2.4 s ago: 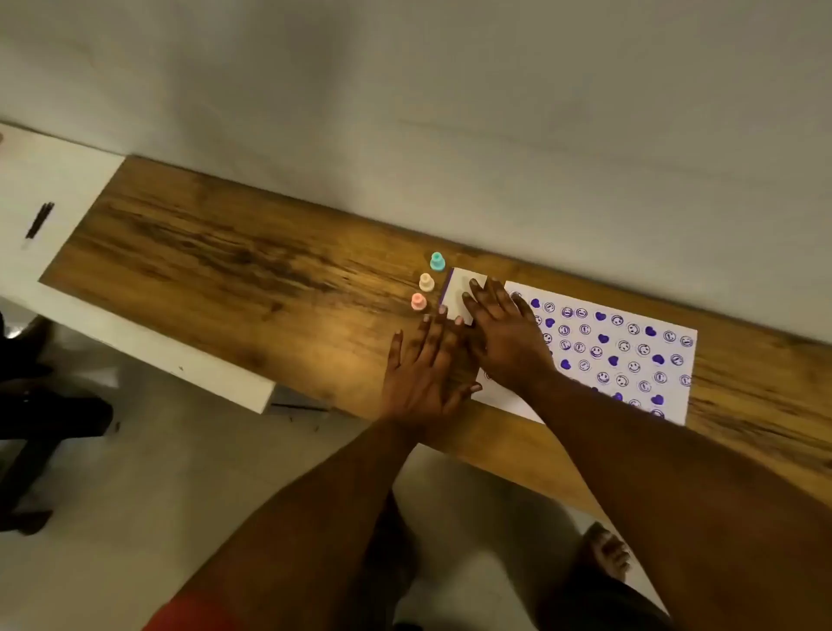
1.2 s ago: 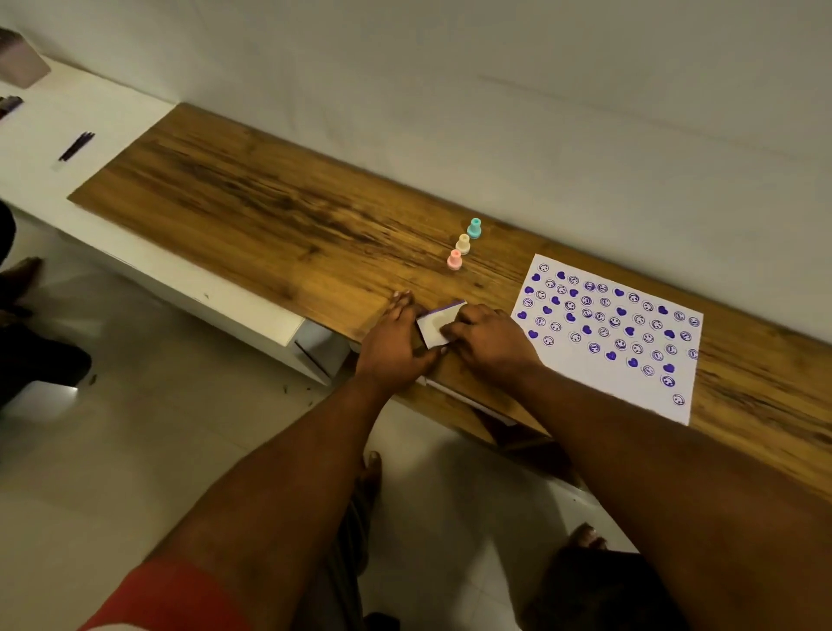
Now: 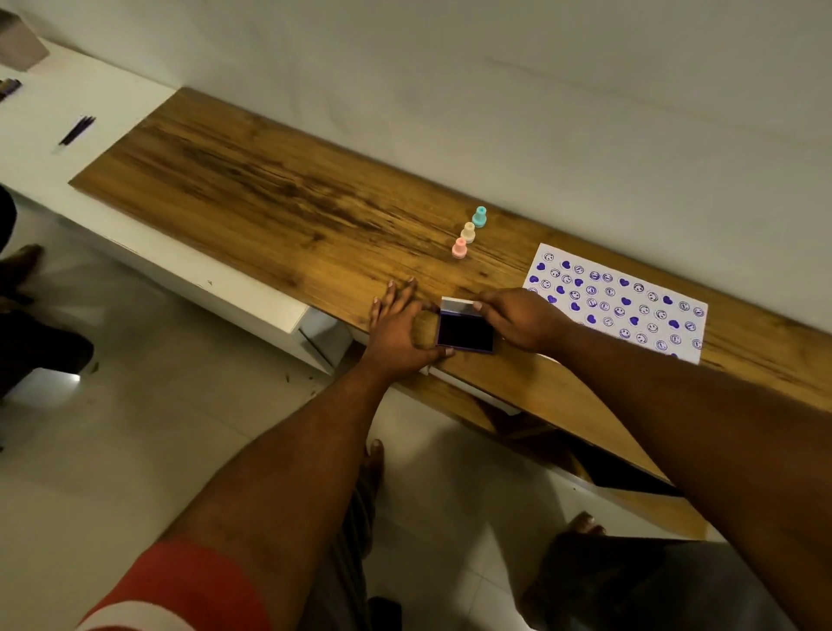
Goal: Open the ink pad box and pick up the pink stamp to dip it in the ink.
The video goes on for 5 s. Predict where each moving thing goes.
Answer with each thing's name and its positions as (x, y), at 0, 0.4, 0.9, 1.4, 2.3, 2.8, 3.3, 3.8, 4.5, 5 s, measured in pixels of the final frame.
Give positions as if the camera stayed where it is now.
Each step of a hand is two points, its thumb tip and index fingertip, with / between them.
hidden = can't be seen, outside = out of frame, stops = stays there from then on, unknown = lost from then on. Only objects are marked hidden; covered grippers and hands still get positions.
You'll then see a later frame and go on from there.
pink stamp: (459, 248) (459, 248) (459, 248) (458, 245) (421, 286) (418, 285) (421, 284) (424, 287) (483, 309) (473, 298)
left hand: (450, 349)/(434, 308) (451, 349)/(434, 308) (450, 348)/(434, 307) (448, 327)/(429, 294) (417, 296)/(412, 278) (413, 298)/(411, 283) (419, 298)/(414, 283) (427, 296)/(415, 281) (469, 347)/(465, 292) (467, 347)/(458, 311)
right hand: (478, 306)/(474, 310) (476, 286)/(474, 281) (477, 285)/(473, 273) (459, 243)/(468, 237) (418, 283)/(420, 278) (407, 280)/(439, 292) (415, 281)/(439, 290) (419, 282)/(438, 283) (470, 304)/(493, 318) (464, 294)/(487, 304)

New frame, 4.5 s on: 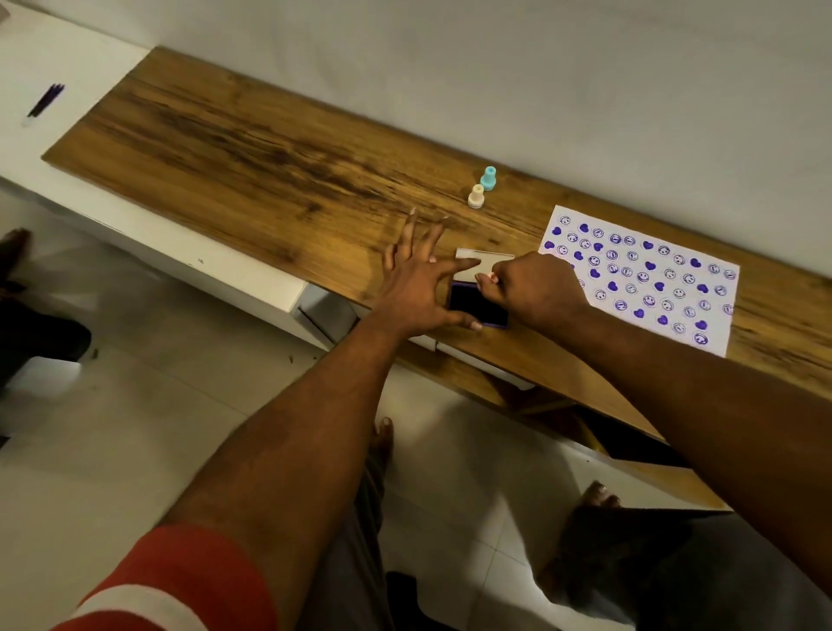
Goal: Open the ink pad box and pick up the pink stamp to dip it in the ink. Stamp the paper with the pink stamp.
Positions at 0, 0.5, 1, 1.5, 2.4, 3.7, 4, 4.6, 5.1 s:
pink stamp: (493, 278) (482, 267) (474, 298) (596, 290) (601, 291) (650, 269) (573, 260) (433, 251) (426, 261)
left hand: (479, 320)/(474, 260) (477, 320)/(466, 282) (474, 320)/(468, 279) (498, 331)/(486, 258) (592, 376)/(578, 323) (600, 380)/(593, 322) (510, 272)/(495, 238) (431, 267)/(414, 255) (429, 270)/(417, 255)
right hand: (479, 272)/(505, 288) (473, 262)/(498, 272) (476, 300)/(495, 304) (602, 278)/(597, 306) (604, 277)/(615, 309) (669, 259)/(640, 284) (566, 260)/(572, 247) (432, 249)/(435, 236) (420, 257)/(426, 246)

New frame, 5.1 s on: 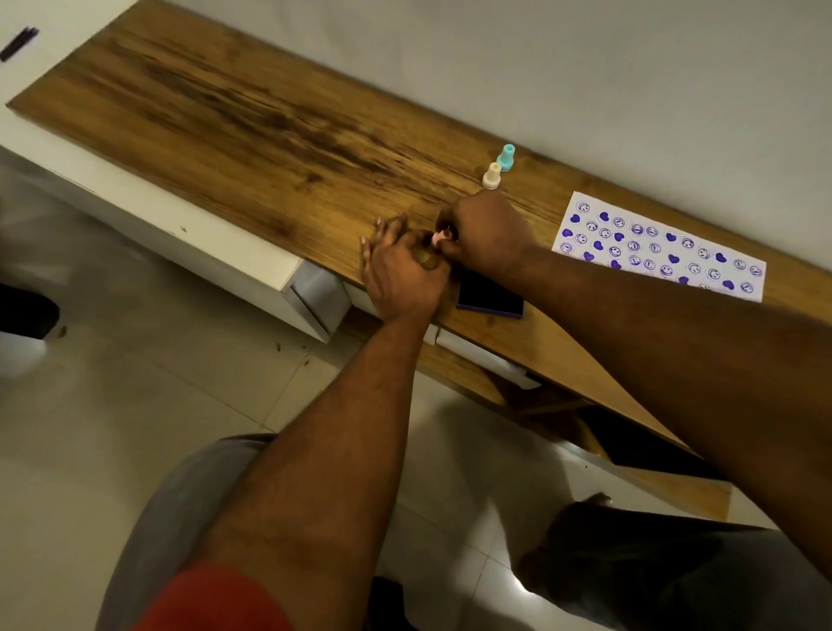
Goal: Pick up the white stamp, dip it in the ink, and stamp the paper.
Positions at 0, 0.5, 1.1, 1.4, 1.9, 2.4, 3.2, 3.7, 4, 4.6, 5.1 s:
purple ink pad box with white lid: (490, 293) (490, 293) (490, 293) (490, 293) (490, 293) (490, 293) (490, 293) (492, 274) stops
white stamp: (491, 177) (491, 177) (491, 177) (488, 176) (476, 212) (442, 256) (461, 247) (507, 262) (509, 277) hidden hidden
left hand: (441, 251)/(428, 235) (440, 243)/(423, 233) (441, 239)/(395, 216) (433, 234)/(392, 212) (444, 259)/(407, 228) (443, 281)/(424, 258) (438, 282)/(428, 264) (494, 294)/(468, 246) (494, 312)/(486, 258) stops
right hand: (434, 235)/(439, 224) (431, 232)/(440, 227) (490, 171)/(503, 153) (486, 178)/(505, 173) (468, 218)/(484, 209) (435, 262)/(443, 251) (445, 245)/(470, 258) (509, 256)/(531, 253) (519, 265)/(535, 266) (488, 289)/(505, 279) (486, 286)/(506, 275)

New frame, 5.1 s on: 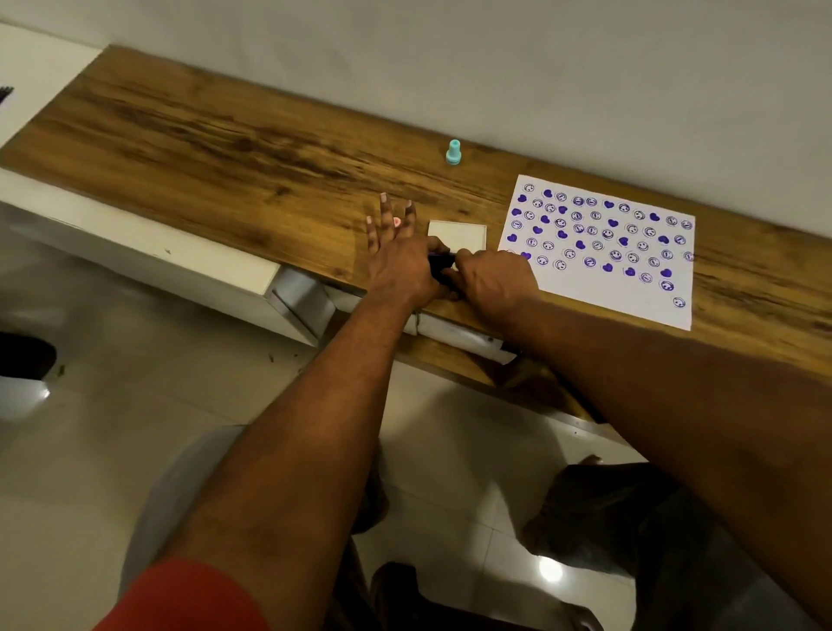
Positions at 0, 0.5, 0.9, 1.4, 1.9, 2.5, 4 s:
white stamp: hidden (581, 249) (576, 256) (570, 264) hidden hidden (403, 261)
left hand: (458, 288)/(443, 245) (525, 291)/(504, 218) (583, 332)/(558, 276) (579, 327)/(556, 278) (577, 326)/(553, 278) (573, 325)/(553, 277) (405, 279)/(386, 267)
right hand: (448, 267)/(466, 256) (586, 233)/(592, 264) (579, 250)/(596, 272) (576, 249)/(594, 271) (570, 263)/(590, 267) (565, 257)/(586, 267) (402, 268)/(402, 251)

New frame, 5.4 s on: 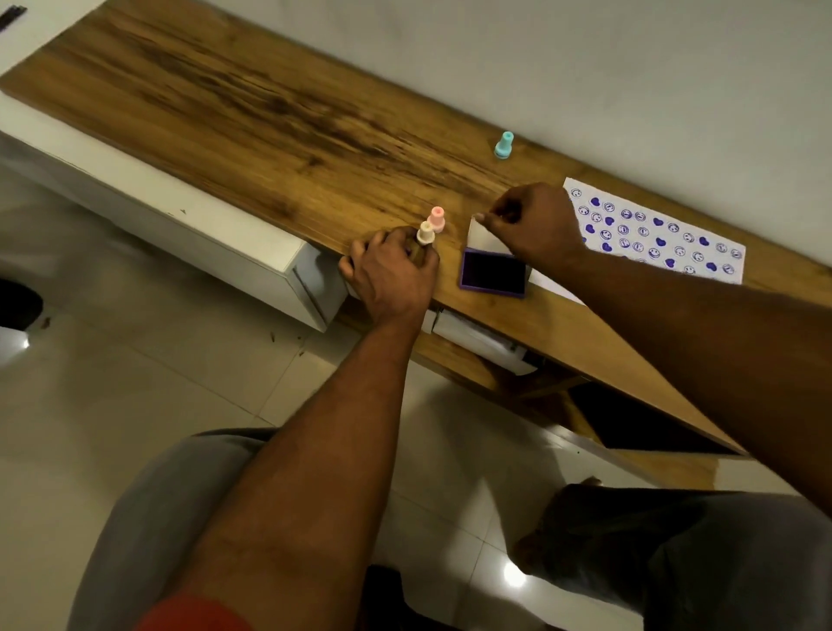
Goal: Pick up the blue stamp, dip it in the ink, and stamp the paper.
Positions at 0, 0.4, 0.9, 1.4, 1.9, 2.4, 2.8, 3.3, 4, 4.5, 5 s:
blue stamp: (503, 146) (503, 146) (498, 179) (517, 251) (504, 261) (472, 260) (501, 257) (516, 271) (505, 268) (549, 239) (651, 289)
blue stamp cap: hidden hidden hidden (508, 259) (500, 266) (454, 266) (435, 266) hidden hidden hidden (436, 269)
left hand: (431, 240)/(413, 235) (430, 242)/(379, 209) (424, 251)/(395, 221) (513, 269)/(499, 250) (503, 273)/(490, 260) (460, 270)/(447, 256) (440, 271)/(426, 255) (502, 286)/(485, 227) (504, 290)/(486, 249) (516, 282)/(497, 227) (634, 344)/(615, 286)
right hand: (477, 213)/(491, 214) (513, 167)/(531, 125) (498, 191)/(507, 177) (516, 254)/(522, 249) (510, 240)/(531, 276) (476, 247)/(498, 269) (504, 245)/(524, 266) (520, 258)/(540, 271) (515, 277)/(527, 270) (565, 223)/(563, 258) (668, 276)/(665, 313)

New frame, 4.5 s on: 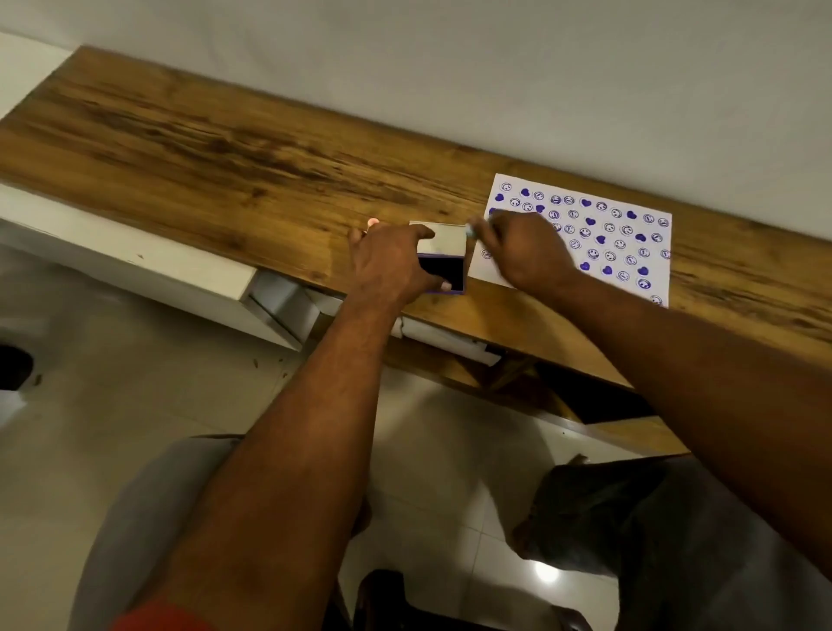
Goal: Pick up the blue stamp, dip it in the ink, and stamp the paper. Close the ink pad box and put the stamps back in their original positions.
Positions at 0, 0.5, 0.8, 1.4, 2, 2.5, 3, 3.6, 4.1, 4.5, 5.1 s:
blue stamp: (471, 232) (582, 264) (580, 268) (578, 268) (591, 248) (645, 248) (578, 248) (379, 257) (375, 267) (375, 266) (365, 263)
left hand: (449, 276)/(426, 227) (566, 318)/(544, 266) (574, 330)/(552, 284) (569, 329)/(547, 284) (573, 329)/(551, 280) (574, 331)/(551, 282) (544, 329)/(528, 270) (377, 281)/(351, 270) (379, 281)/(363, 270) (389, 278)/(367, 269) (376, 275)/(342, 257)
right hand: (476, 215)/(485, 247) (590, 250)/(595, 285) (585, 255)/(597, 287) (573, 266)/(593, 273) (596, 236)/(601, 262) (663, 239)/(631, 268) (572, 249)/(582, 235) (378, 262)/(381, 245) (370, 272)/(373, 257) (374, 267)/(384, 260) (408, 230)/(425, 215)

